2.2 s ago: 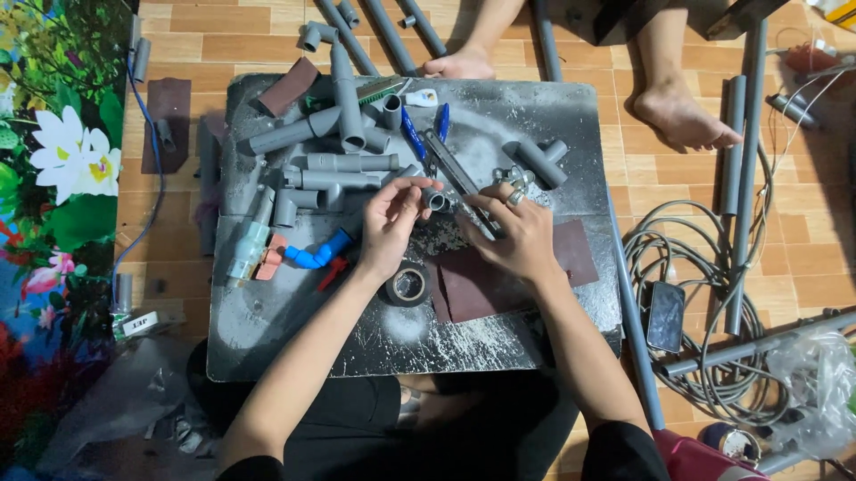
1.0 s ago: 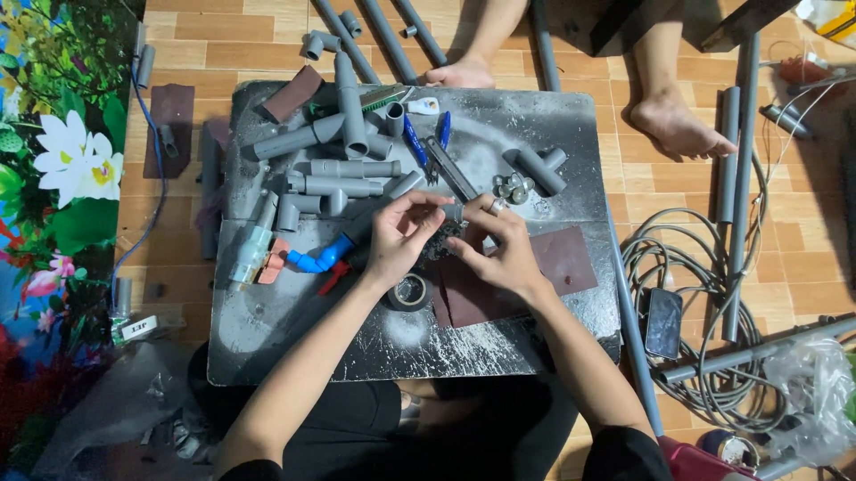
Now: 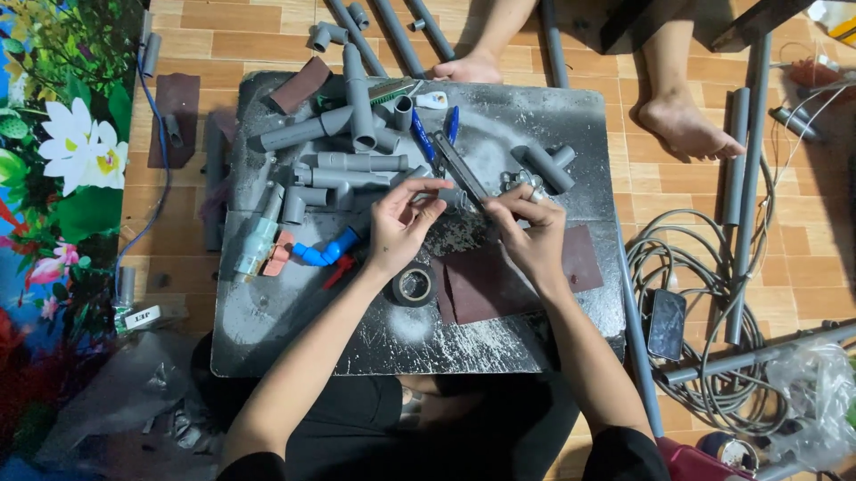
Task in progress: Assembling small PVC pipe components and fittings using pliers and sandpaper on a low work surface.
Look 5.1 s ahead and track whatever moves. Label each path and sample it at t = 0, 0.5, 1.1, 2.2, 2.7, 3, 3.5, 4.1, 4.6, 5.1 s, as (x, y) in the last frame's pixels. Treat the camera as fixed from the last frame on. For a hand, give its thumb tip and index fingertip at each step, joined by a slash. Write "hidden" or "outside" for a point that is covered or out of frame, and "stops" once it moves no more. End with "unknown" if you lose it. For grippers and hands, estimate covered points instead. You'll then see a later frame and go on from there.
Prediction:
short gray PVC pipe piece: (452, 196) (463, 207) (461, 204) (461, 201) (463, 202) (465, 204) (464, 203) (469, 209) stops
left hand: (447, 197)/(448, 182) (461, 210)/(451, 176) (456, 209)/(449, 176) (459, 210)/(451, 184) (464, 210)/(456, 186) (462, 211)/(456, 190) (463, 208)/(461, 195) (466, 213)/(465, 210) (472, 218)/(472, 223) (473, 215)/(472, 215)
right hand: (486, 203)/(483, 204) (460, 237)/(452, 209) (499, 211)/(471, 206) (505, 183)/(503, 195) (502, 190)/(504, 218) (467, 218)/(476, 195) (474, 210)/(474, 205) (472, 215)/(472, 194) (482, 207)/(476, 200) (494, 197)/(482, 195)

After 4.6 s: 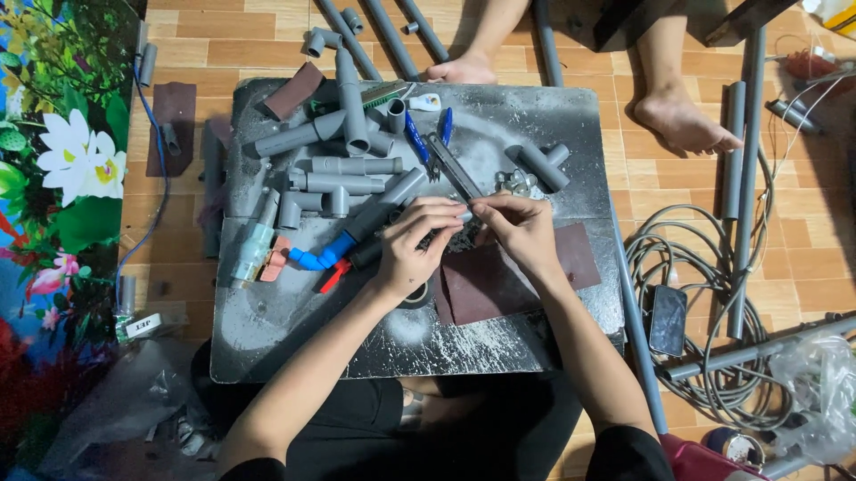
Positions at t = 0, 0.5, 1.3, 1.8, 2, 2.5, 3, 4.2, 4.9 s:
short gray PVC pipe piece: (463, 214) (468, 211) (444, 196) (426, 191) (423, 192) stops
long metal utility knife: (463, 180) (465, 184) (465, 184) (464, 184) (464, 183) (489, 170) (492, 177) stops
blue-handled cutting pliers: (429, 142) (429, 142) (429, 142) (429, 142) (429, 142) (429, 142) (429, 142) (483, 176) (486, 168)
left hand: (464, 220)/(464, 224) (466, 216)/(464, 217) (441, 204)/(435, 193) (424, 197)/(412, 178) (423, 198)/(410, 178) (420, 197)/(409, 178) (415, 199)/(404, 181) (408, 195)/(392, 177) (414, 197)/(396, 177)
right hand: (475, 208)/(469, 202) (487, 198)/(475, 196) (490, 194)/(500, 170) (511, 186)/(509, 168) (497, 195)/(500, 176) (496, 201)/(500, 193) (464, 147)/(453, 150) (508, 165)/(489, 192) (531, 167)/(504, 162)

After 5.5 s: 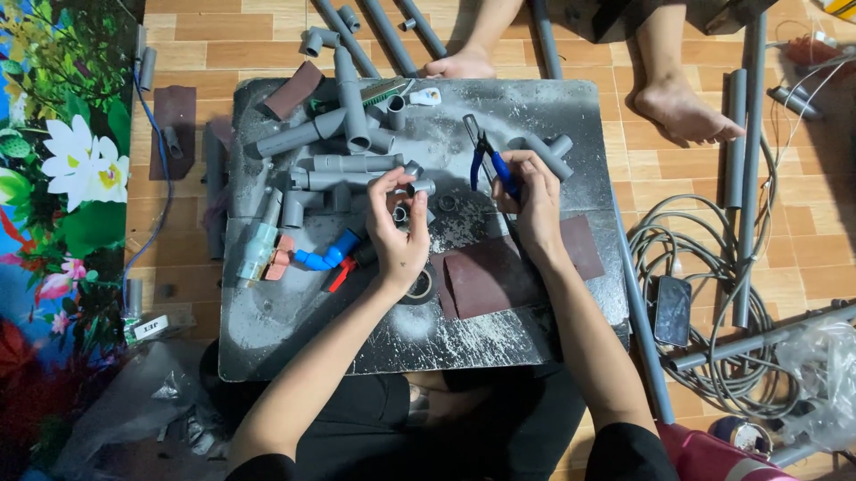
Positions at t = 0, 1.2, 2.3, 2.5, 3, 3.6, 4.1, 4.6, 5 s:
short gray PVC pipe piece: (423, 188) (427, 191) (429, 206) hidden hidden hidden hidden hidden (422, 214)
blue-handled cutting pliers: (490, 163) (501, 156) (485, 175) (468, 187) (445, 202) (509, 161) (481, 174) (440, 155) (435, 144)
left hand: (418, 192)/(401, 173) (424, 193)/(406, 175) (421, 198)/(445, 202) (447, 205)/(446, 199) (439, 201)/(438, 217) (453, 209)/(445, 230) (458, 212)/(451, 223) (407, 190)/(420, 200) (408, 185)/(417, 195)
right hand: (524, 166)/(499, 157) (511, 174)/(494, 154) (509, 167)/(492, 193) (488, 180)/(469, 203) (468, 199)/(462, 224) (535, 158)/(519, 180) (506, 171)/(485, 191) (460, 216)/(447, 200) (467, 192)/(477, 160)

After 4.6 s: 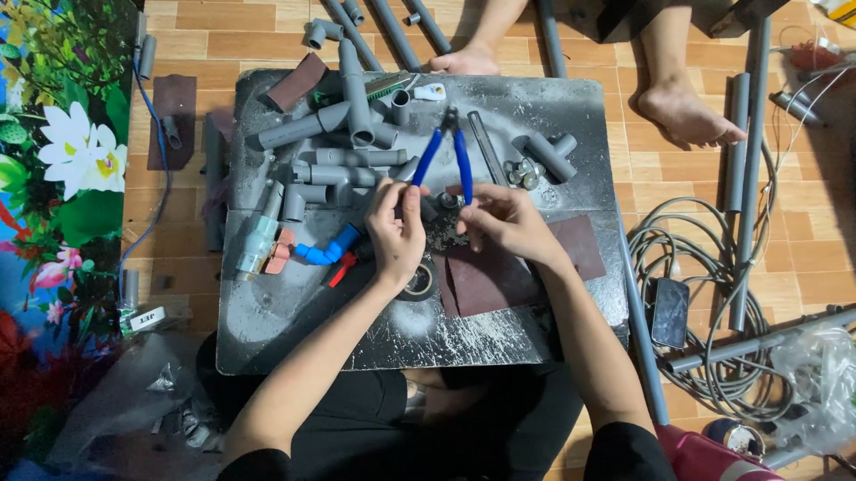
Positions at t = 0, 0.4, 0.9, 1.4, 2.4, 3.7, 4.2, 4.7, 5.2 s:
short gray PVC pipe piece: hidden (427, 210) (433, 205) (440, 200) (438, 177) (430, 184) stops
blue-handled cutting pliers: (447, 151) (442, 140) (492, 167) (514, 155) (490, 180) (477, 205) (474, 204) (472, 201) (471, 198)
left hand: (412, 185)/(425, 196) (414, 180)/(422, 190) (472, 211)/(466, 203) (451, 197)/(457, 188) (432, 187)/(429, 171) (433, 191)/(425, 170) (431, 189)/(420, 168) stops
right hand: (465, 213)/(452, 197) (473, 189)/(484, 156) (471, 193)/(485, 144) (503, 169)/(500, 149) (494, 185)/(478, 165) (470, 211)/(460, 190) (468, 207)/(459, 205) (468, 202)/(463, 194) (468, 202)/(457, 192)

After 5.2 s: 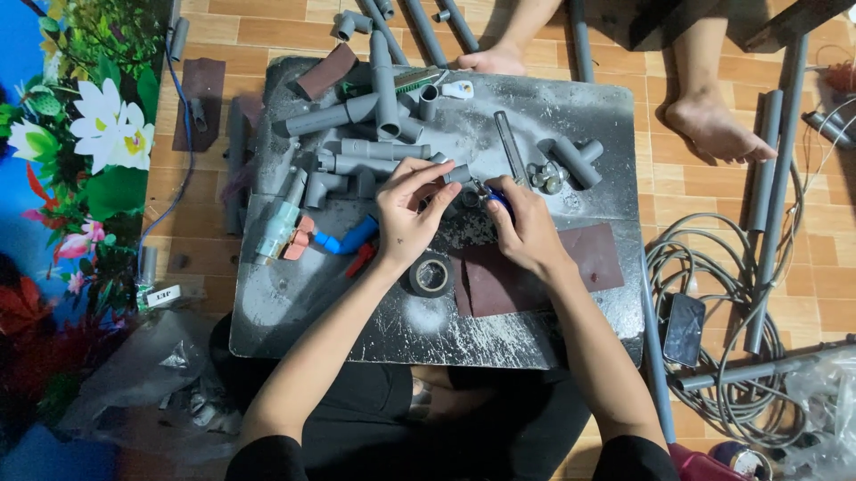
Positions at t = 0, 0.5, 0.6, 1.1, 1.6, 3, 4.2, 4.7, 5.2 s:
right hand: (492, 201)/(481, 190) (492, 204)/(483, 200) (493, 204)/(484, 202) (492, 200)/(487, 192) (492, 204)/(484, 203) (488, 200)/(495, 181) (506, 187)/(494, 183) (488, 201)/(483, 183) (490, 204)/(485, 191)

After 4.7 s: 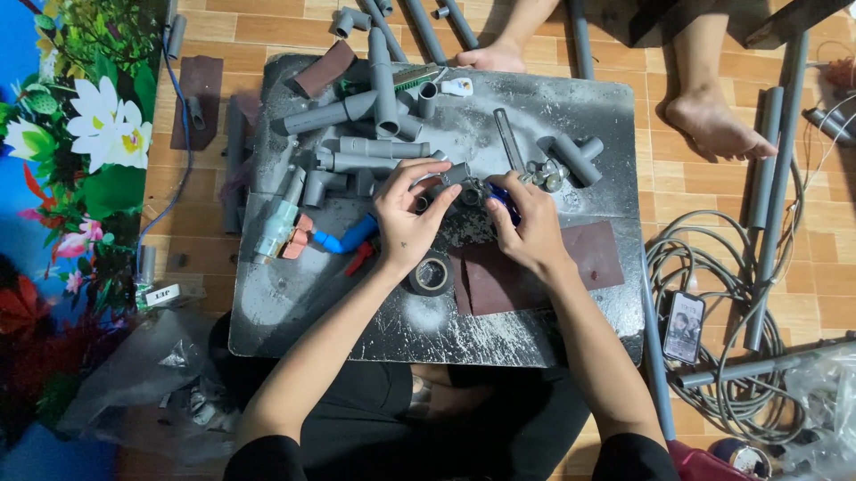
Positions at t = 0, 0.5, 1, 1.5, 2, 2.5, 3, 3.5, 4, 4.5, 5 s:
blue-handled cutting pliers: (502, 198) (502, 201) (504, 193) (503, 197) (502, 198) (500, 200) (501, 200) (505, 199) (507, 199) (526, 194) (518, 182)
right hand: (487, 199)/(482, 182) (490, 203)/(484, 189) (494, 193)/(488, 180) (488, 193)/(498, 167) (489, 193)/(498, 167) (487, 190)/(501, 166) (488, 191)/(500, 167) (490, 191)/(500, 167) (491, 192)/(501, 168) (502, 183)/(498, 167) (498, 181)/(505, 163)

